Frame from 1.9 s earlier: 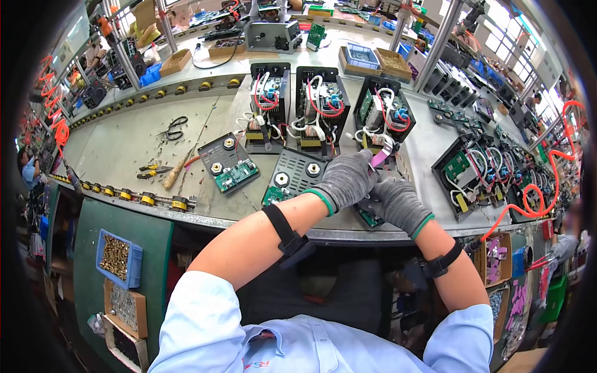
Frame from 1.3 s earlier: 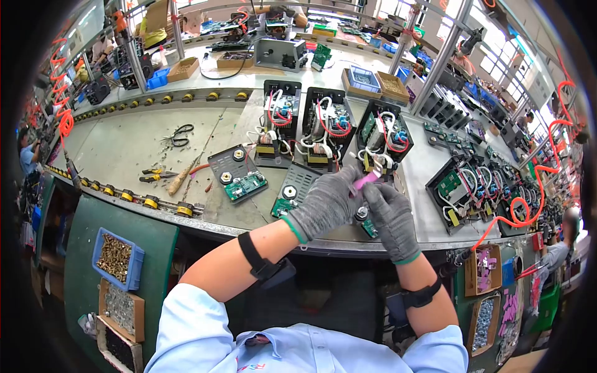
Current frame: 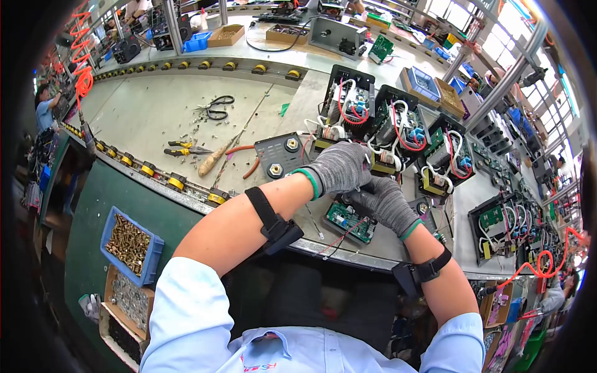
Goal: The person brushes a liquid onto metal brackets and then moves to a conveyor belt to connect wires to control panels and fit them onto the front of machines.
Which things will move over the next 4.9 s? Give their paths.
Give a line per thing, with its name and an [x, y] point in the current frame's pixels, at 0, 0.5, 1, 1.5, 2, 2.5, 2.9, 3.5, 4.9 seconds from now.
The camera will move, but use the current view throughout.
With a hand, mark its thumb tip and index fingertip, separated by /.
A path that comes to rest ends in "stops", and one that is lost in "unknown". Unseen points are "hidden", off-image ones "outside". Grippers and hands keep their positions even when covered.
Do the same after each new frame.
grey control panel with circuit board and pink strip: [353, 211] [349, 216] [352, 213] [354, 211] [347, 225] [337, 237] [335, 218] stops
grey control panel with circuit board and pink strip: [282, 159] [282, 159] [282, 159] [282, 159] [282, 159] [282, 159] [282, 159] [285, 168] [290, 169]
left hand: [364, 175]/[362, 168] [360, 177]/[360, 169] [359, 172]/[361, 166] [360, 173]/[360, 162] [328, 165]/[316, 104] [294, 195]/[265, 128] [242, 136]/[239, 125] [277, 144]/[271, 143] [268, 145]/[267, 142]
right hand: [352, 196]/[352, 189] [341, 198]/[347, 181] [352, 196]/[359, 188] [355, 205]/[361, 203] [340, 177]/[340, 179] [325, 151]/[321, 159] [307, 170]/[293, 164] [273, 163]/[281, 156] [272, 170]/[277, 156]

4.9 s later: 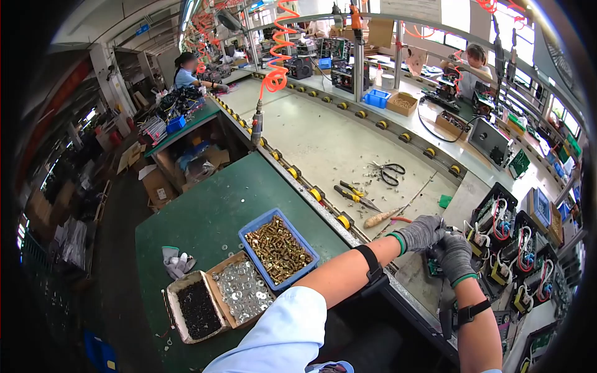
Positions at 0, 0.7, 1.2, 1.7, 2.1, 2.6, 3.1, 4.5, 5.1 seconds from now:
grey control panel with circuit board and pink strip: [437, 254] [420, 235] [409, 223] [414, 228] [414, 229] [405, 235] [402, 230] [410, 238] [412, 235]
open black welder chassis with wiring: [535, 282] [535, 282] [535, 282] [535, 282] [535, 282] [535, 282] [535, 282] [527, 266] [524, 262]
open black welder chassis with wiring: [515, 253] [515, 253] [515, 253] [515, 253] [515, 253] [515, 253] [515, 253] [498, 233] [499, 229]
open black welder chassis with wiring: [491, 220] [491, 220] [491, 220] [491, 220] [491, 220] [491, 220] [491, 220] [474, 203] [471, 203]
flat grey pallet board: [485, 284] [485, 284] [485, 284] [485, 284] [485, 284] [485, 284] [485, 284] [462, 271] [461, 264]
left hand: [443, 233]/[439, 229] [432, 243]/[438, 232] [393, 227]/[395, 211] [403, 235]/[394, 222] [407, 235]/[397, 228] [402, 238]/[400, 234] [373, 206]/[373, 201] [393, 228]/[402, 227] [518, 342]/[524, 339]
right hand: [434, 252]/[440, 242] [428, 263]/[430, 260] unknown

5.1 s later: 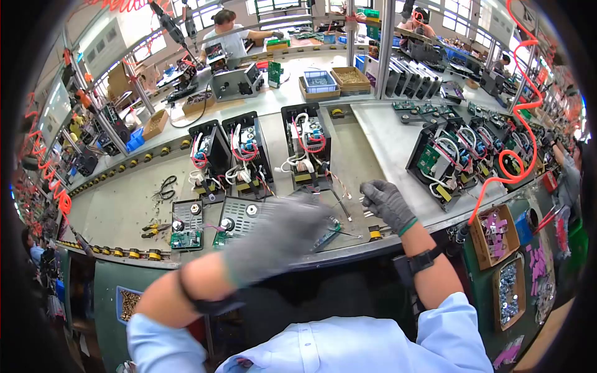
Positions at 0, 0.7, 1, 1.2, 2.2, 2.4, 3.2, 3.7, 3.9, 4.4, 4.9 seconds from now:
grey control panel with circuit board and pink strip: [326, 233] [315, 228] [314, 228] [315, 228] [324, 222] [309, 183] [288, 172] [285, 171] [284, 170] [280, 173] [278, 176]
handful of silver bolts: [365, 199] [351, 194] [340, 202] hidden hidden hidden [309, 196] [307, 196] [309, 194] [311, 193] [319, 196]
left hand: [312, 221]/[320, 211] [341, 207]/[335, 205] [337, 208]/[329, 208] [337, 213]/[328, 212] [314, 248]/[310, 221] [304, 200]/[295, 183] [286, 167]/[287, 164] [280, 164]/[283, 161] [279, 161]/[283, 159] [273, 163]/[278, 160] [269, 164]/[277, 161]
right hand: [364, 188]/[364, 193] [357, 195]/[350, 190] [348, 203]/[341, 198] [345, 208]/[340, 207] [360, 206]/[351, 211] [352, 164]/[333, 170] [313, 190]/[309, 189] [312, 192]/[309, 190] [313, 193]/[310, 191] [316, 191]/[310, 194] [329, 192]/[322, 193]

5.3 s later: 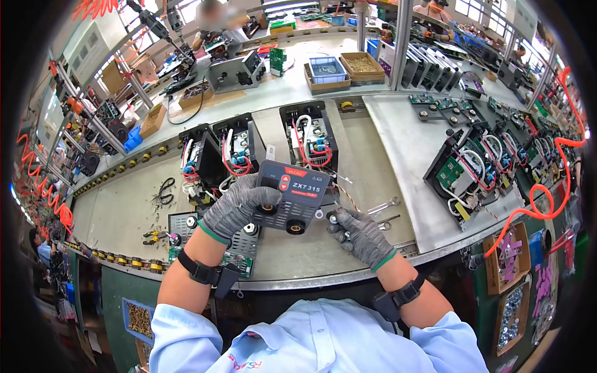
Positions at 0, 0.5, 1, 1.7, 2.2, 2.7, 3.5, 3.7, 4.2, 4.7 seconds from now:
handful of silver bolts: [335, 220] [337, 219] [338, 225] [317, 218] [317, 216] hidden hidden hidden hidden hidden
left hand: [279, 197]/[286, 183] [278, 197]/[286, 187] [277, 197]/[286, 186] [275, 198]/[284, 188] [272, 196]/[280, 183] [272, 196]/[280, 184] [279, 179]/[288, 183] stops
right hand: [338, 212]/[332, 217] [343, 201]/[335, 213] [336, 207]/[332, 213] [318, 213]/[314, 215] [325, 212]/[318, 215] [316, 208]/[314, 211] [322, 218]/[313, 210] [318, 220]/[310, 215] [321, 205]/[310, 211] [326, 198]/[310, 208]

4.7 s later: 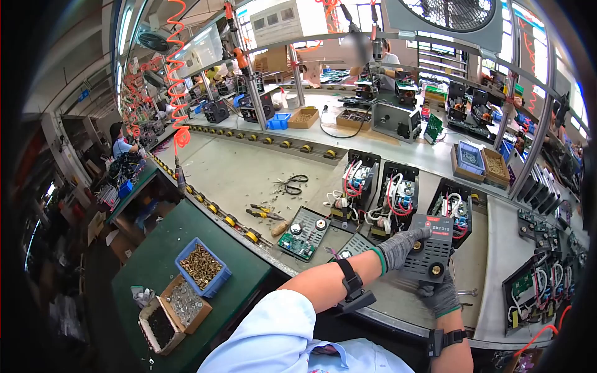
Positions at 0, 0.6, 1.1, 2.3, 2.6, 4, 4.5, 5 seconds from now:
grey control panel with circuit board and pink strip: [353, 250] [353, 250] [353, 250] [353, 250] [353, 250] [356, 259] [353, 261] [358, 271]
handful of silver bolts: hidden hidden [447, 306] hidden hidden [394, 293] [374, 287] [393, 286]
left hand: [430, 230]/[432, 238] [431, 231]/[436, 241] [426, 264]/[415, 255] outside/[372, 363] [311, 284]/[312, 276] [367, 292]/[367, 286] [368, 283]/[363, 278] [327, 272]/[341, 252]
right hand: [445, 263]/[429, 265] [445, 270]/[434, 269] [457, 285]/[447, 286] [389, 317]/[382, 318] [387, 305]/[380, 307] [401, 286]/[393, 290] [379, 282]/[376, 285] [398, 283]/[395, 280]

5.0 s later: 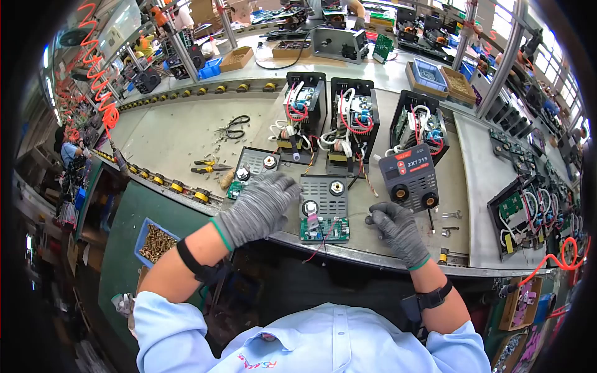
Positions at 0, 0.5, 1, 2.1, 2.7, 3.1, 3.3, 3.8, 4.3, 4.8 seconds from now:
grey control panel with circuit board and pink strip: [324, 208] [319, 214] [329, 155] [316, 150] [303, 157] [310, 161] [316, 162] [321, 159] stops
handful of silver bolts: [369, 219] [351, 209] [339, 180] [338, 176] hidden hidden hidden [353, 204] hidden hidden
left hand: [287, 217]/[298, 189] [307, 223]/[310, 202] [321, 168]/[322, 149] [311, 151]/[310, 143] [294, 145]/[301, 148] [299, 145]/[307, 148] [305, 146]/[310, 150] [310, 144]/[313, 148] [308, 144]/[318, 150] [313, 139]/[327, 148]
right hand: [375, 215]/[370, 212] [363, 205]/[354, 206] [349, 169]/[346, 171] [346, 172]/[339, 174] [332, 167]/[329, 172] [342, 171]/[336, 178] [348, 170]/[339, 176] [351, 172]/[341, 176] [345, 173]/[341, 179] [355, 164]/[338, 173]

